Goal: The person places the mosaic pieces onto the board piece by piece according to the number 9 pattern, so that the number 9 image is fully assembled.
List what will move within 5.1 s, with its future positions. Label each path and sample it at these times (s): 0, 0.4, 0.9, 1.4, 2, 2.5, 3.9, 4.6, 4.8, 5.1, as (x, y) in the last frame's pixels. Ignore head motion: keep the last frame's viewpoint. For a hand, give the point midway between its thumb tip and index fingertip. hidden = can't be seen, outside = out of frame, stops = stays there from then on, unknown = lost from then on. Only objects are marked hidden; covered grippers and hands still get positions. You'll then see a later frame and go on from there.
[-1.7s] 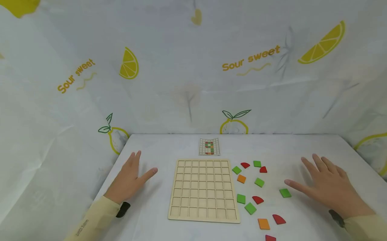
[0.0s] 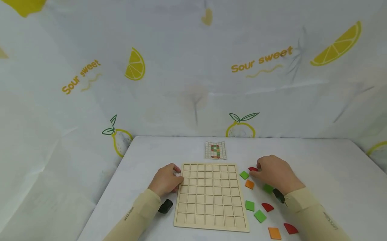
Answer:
red quarter-circle tile: (253, 169) (253, 170) (252, 169) (252, 169) (239, 165) (213, 168) (201, 174) stops
right hand: (261, 175) (262, 175) (261, 174) (261, 174) (247, 170) (222, 172) (210, 175) (223, 174) (241, 169) (259, 166)

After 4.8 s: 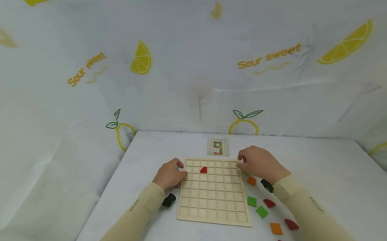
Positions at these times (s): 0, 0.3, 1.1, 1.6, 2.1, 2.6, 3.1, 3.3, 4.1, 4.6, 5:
green square tile: (267, 166) (267, 166) (268, 165) (268, 165) (268, 165) (268, 164) (265, 164) (259, 164) (218, 166) (211, 169) (211, 169)
right hand: (243, 166) (262, 163) (276, 167) (276, 167) (277, 167) (277, 167) (273, 167) (267, 167) (224, 169) (219, 171) (218, 173)

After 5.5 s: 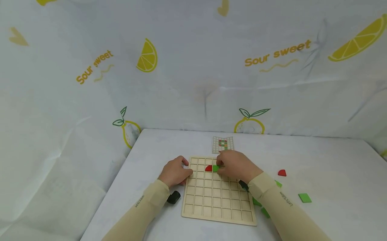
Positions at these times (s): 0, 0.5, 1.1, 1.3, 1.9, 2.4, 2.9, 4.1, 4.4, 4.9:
red quarter-circle tile: (282, 173) (282, 173) (282, 173) (282, 173) (281, 170) (282, 170) (279, 169) (270, 164) (252, 162) (229, 165)
right hand: (224, 172) (242, 165) (277, 172) (284, 172) (286, 173) (289, 174) (286, 173) (275, 170) (257, 167) (233, 169)

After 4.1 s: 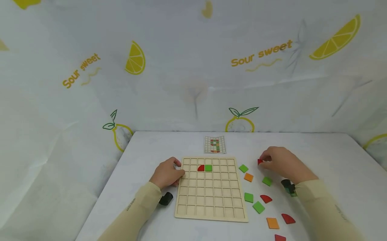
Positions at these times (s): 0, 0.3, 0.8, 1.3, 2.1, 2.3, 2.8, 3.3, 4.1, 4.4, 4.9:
red quarter-circle tile: (261, 161) (243, 160) (220, 164) (215, 167) stops
green square tile: (293, 194) (293, 194) (293, 194) (293, 194) (293, 194) (293, 194) (293, 194) (293, 194) (292, 192) (292, 190) (269, 175)
right hand: (266, 166) (248, 165) (225, 167) (220, 171) (220, 171) (221, 171) (251, 170) (297, 189) (302, 194) (300, 192) (278, 178)

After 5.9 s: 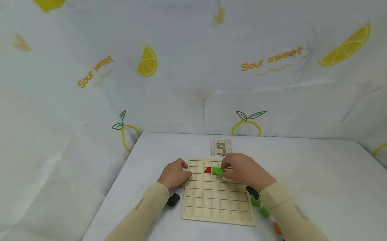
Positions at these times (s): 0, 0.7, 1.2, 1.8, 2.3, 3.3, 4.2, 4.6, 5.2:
green square tile: (220, 171) (208, 175) stops
right hand: (227, 175) (215, 178) (214, 179) (214, 180) (223, 179) (257, 175) (260, 175) stops

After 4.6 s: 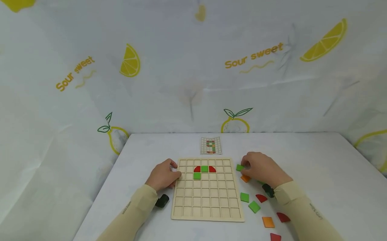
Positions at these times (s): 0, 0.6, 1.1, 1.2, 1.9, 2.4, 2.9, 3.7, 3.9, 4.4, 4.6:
green square tile: (240, 168) (240, 166) (231, 166) (227, 167) (213, 174) stops
right hand: (248, 171) (248, 170) (237, 170) (233, 170) (220, 177) (220, 177) (220, 178) (257, 180) (268, 192) (273, 208) (269, 205)

